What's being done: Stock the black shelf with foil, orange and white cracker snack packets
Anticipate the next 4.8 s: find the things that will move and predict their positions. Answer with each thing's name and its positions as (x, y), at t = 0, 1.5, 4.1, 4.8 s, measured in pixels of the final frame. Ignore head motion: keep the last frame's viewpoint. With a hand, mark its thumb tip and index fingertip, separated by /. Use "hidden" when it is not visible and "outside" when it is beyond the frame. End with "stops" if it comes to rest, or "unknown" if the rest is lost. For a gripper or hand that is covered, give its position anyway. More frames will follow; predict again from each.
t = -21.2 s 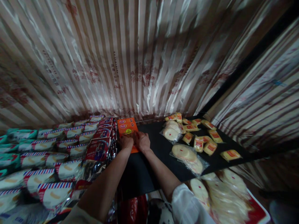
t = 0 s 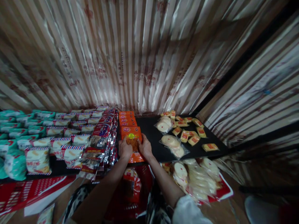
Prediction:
orange snack packet: hidden hidden (131, 212) (145, 205)
left hand: (128, 145)/(125, 136) (129, 144)/(125, 137) (130, 201)/(131, 196) (142, 205)/(145, 194)
right hand: (139, 140)/(141, 134) (137, 138)/(139, 133) (133, 197)/(132, 201) (153, 188)/(153, 173)

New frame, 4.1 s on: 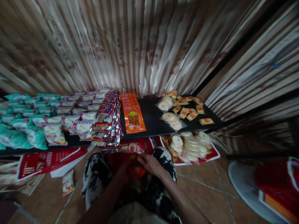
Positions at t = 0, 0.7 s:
orange snack packet: (136, 168) (148, 160)
left hand: (135, 162)/(137, 159) (146, 159)/(148, 153)
right hand: (138, 158)/(137, 161) (155, 149)/(155, 140)

